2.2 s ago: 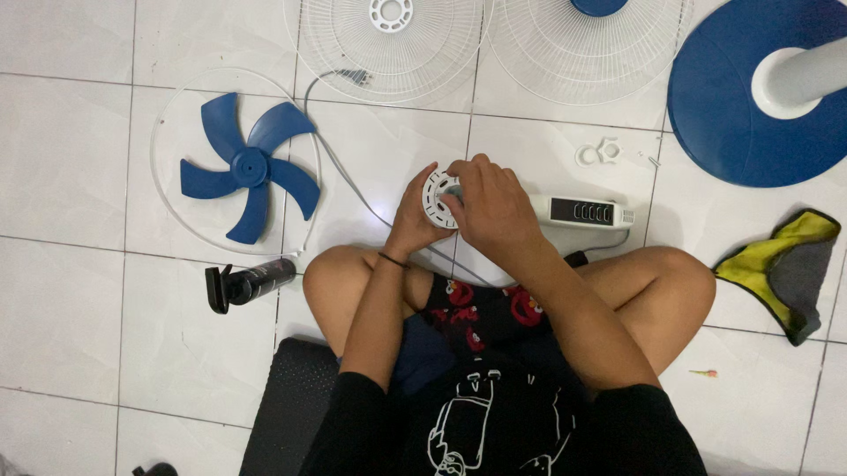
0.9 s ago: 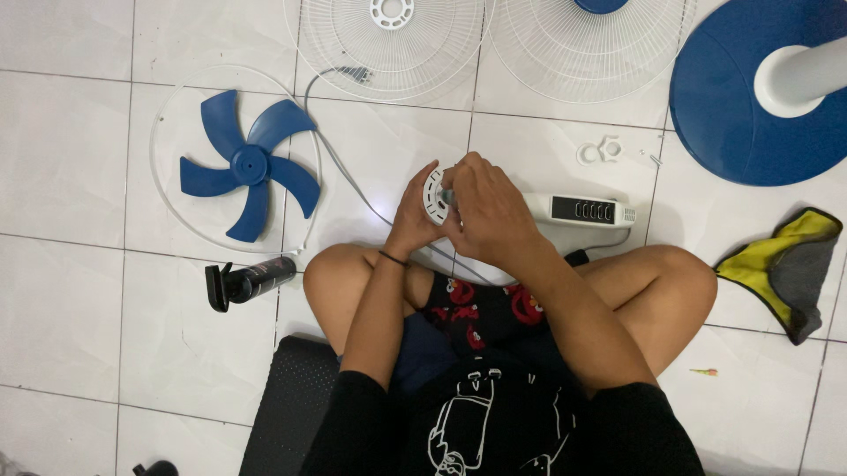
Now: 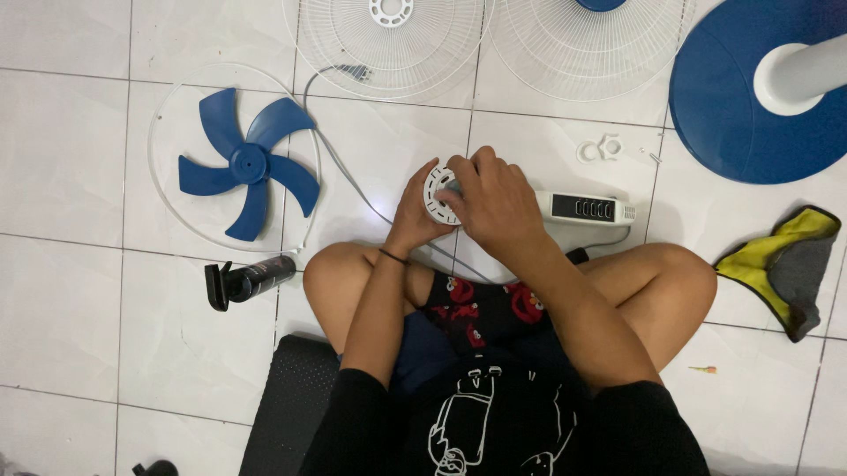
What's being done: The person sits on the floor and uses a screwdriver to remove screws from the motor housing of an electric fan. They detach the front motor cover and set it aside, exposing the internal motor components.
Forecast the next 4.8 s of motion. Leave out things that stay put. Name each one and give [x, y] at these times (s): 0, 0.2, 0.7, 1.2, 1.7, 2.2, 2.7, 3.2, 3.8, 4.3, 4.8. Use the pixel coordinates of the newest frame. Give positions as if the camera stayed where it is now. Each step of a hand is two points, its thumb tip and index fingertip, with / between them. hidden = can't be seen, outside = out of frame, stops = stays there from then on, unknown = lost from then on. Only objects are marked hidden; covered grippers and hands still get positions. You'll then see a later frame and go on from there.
left hand: [460, 225]/[434, 160] [459, 225]/[434, 160] [461, 225]/[434, 160] [461, 223]/[434, 158] [462, 227]/[435, 160] [466, 226]/[428, 159] [443, 200]/[437, 180] [440, 195]/[434, 184] [441, 196]/[436, 187] [443, 195]/[434, 188] [457, 211]/[437, 170]
right hand: [439, 196]/[454, 164] [454, 197]/[455, 169] [438, 191]/[473, 161] [453, 195]/[468, 163] [472, 222]/[451, 211] [440, 188]/[457, 162] [451, 206]/[450, 167] [440, 194]/[456, 158] [438, 193]/[449, 153] [438, 201]/[454, 160] [449, 199]/[455, 165]

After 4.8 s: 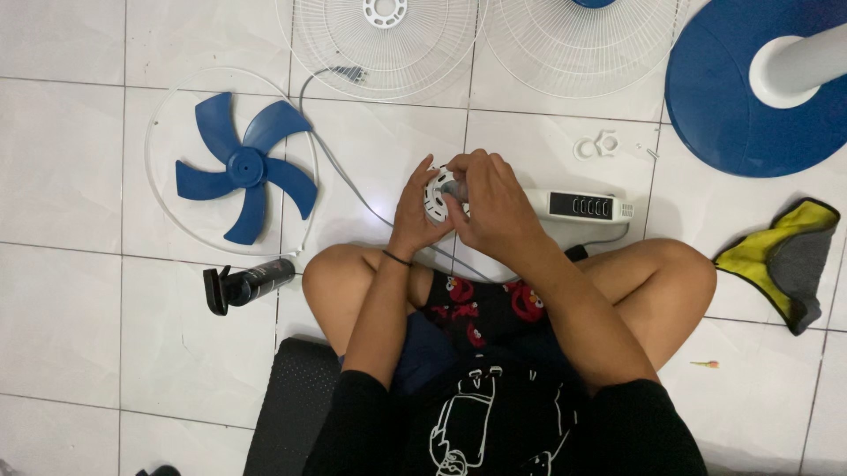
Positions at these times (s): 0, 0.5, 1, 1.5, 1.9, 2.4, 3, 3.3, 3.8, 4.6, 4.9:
green and grey screwdriver: [455, 190] [461, 186] [452, 192] [457, 185] [451, 193] [457, 185] [466, 188] [474, 184] [488, 185] [514, 169] [669, 146]
small metal screw: hidden hidden hidden hidden hidden hidden hidden hidden hidden [447, 177] [530, 147]
right hand: [447, 199]/[453, 165] [445, 187]/[457, 153] [448, 208]/[451, 165] [450, 197]/[457, 158] [459, 214]/[442, 180] [450, 194]/[450, 161] [445, 186]/[464, 159] [463, 176]/[485, 158] [476, 182]/[498, 173] [515, 162]/[535, 154] [641, 143]/[663, 148]

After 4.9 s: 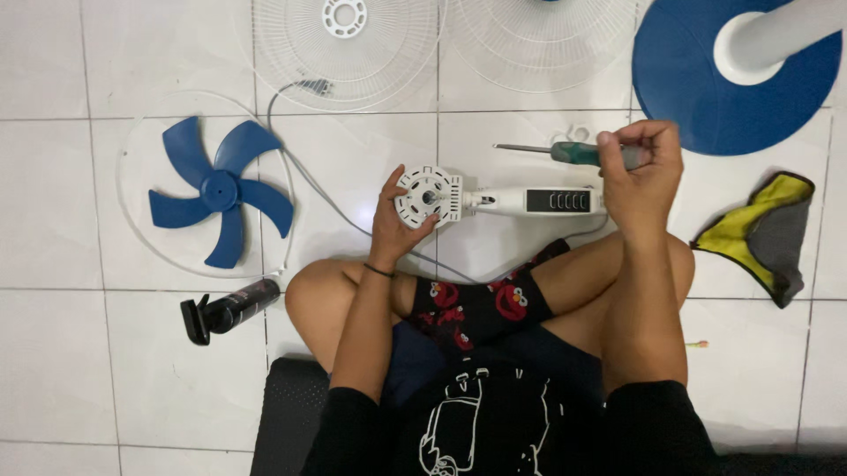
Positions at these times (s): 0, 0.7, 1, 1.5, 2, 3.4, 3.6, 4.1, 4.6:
green and grey screwdriver: [572, 153] [749, 137] [745, 138] [743, 142] [746, 139] [714, 151] [714, 151] [685, 166] [470, 260]
small metal screw: [495, 145] [616, 132] [625, 129] [629, 131] [636, 122] [617, 124] [604, 139] [604, 139] hidden
left hand: [437, 216]/[405, 190] [419, 228]/[389, 205] [417, 232]/[387, 208] [418, 232]/[388, 209] [421, 220]/[403, 194] [422, 221]/[406, 197] [422, 222]/[405, 197] [440, 232]/[399, 186] [441, 244]/[391, 189]
right hand: [603, 134]/[625, 137] [718, 149]/[720, 160] [719, 158]/[715, 170] [706, 166]/[706, 178] [685, 174]/[695, 179] [617, 134]/[619, 121] [655, 148]/[660, 138] [668, 193]/[680, 176] [595, 219]/[605, 199]

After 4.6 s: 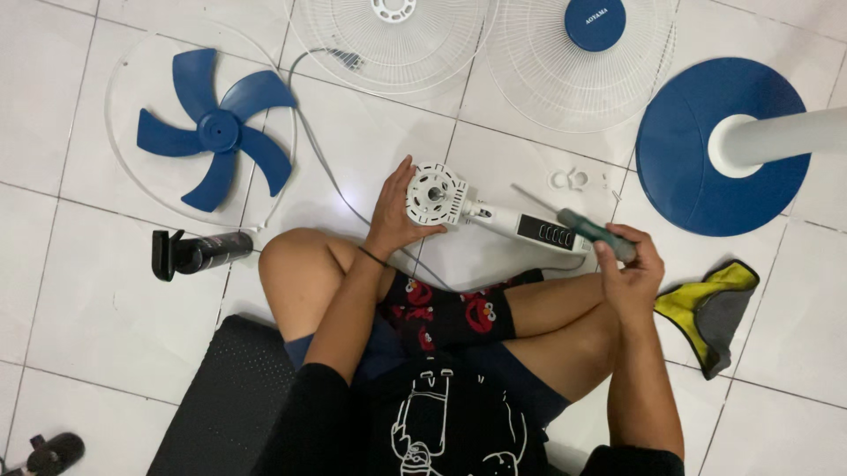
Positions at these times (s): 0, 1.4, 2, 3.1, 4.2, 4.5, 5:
green and grey screwdriver: [577, 222] [363, 216] [367, 207] [388, 209] [384, 223] [385, 221] [423, 220]
right hand: [598, 241]/[611, 225] [450, 220]/[483, 219] [433, 195]/[480, 225] [447, 217]/[443, 209] [460, 226]/[455, 197] [440, 207]/[456, 180] [450, 218]/[467, 189]

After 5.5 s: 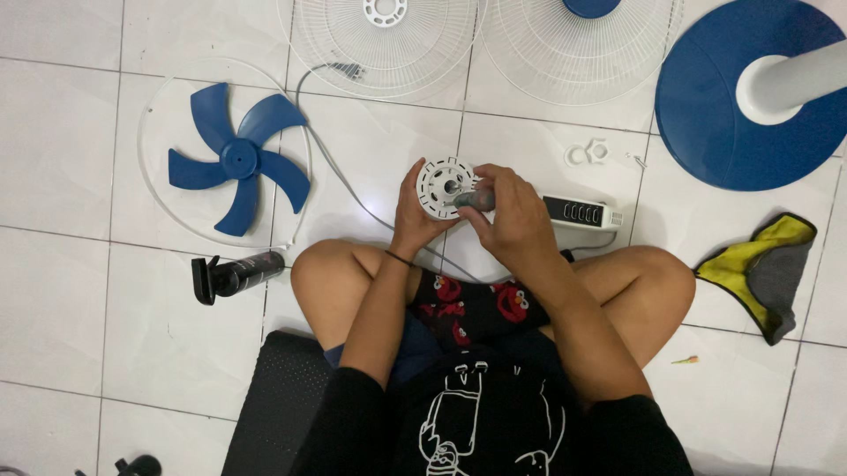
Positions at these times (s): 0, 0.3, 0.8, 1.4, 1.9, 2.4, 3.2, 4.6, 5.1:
right hand: [463, 210]/[477, 170] [464, 219]/[463, 189] [462, 212]/[471, 181] [456, 204]/[460, 181] [471, 214]/[467, 181] [467, 199]/[482, 169] [464, 205]/[480, 177] [468, 212]/[480, 177] [462, 203]/[488, 179]

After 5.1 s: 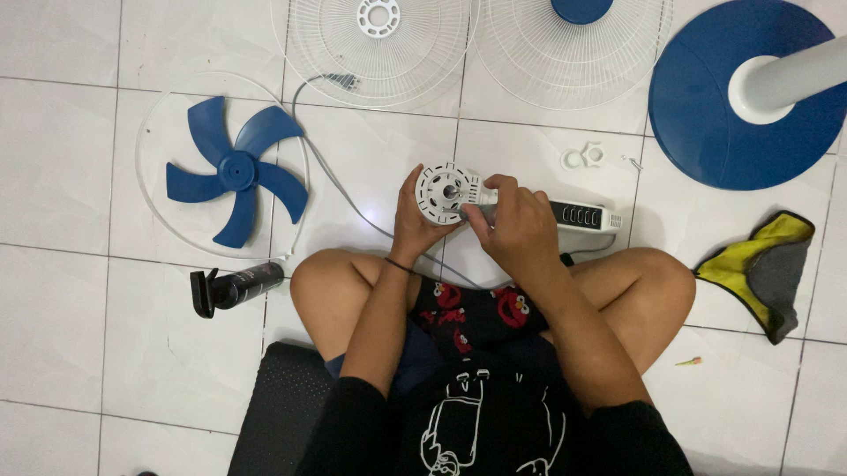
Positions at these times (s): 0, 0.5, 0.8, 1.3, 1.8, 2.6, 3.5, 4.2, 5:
right hand: [462, 208]/[486, 184] [473, 226]/[473, 197] [481, 229]/[463, 204] [456, 207]/[477, 176] [451, 209]/[474, 181] [469, 205]/[481, 176] [471, 214]/[482, 179] [469, 215]/[482, 172] [467, 221]/[482, 184]

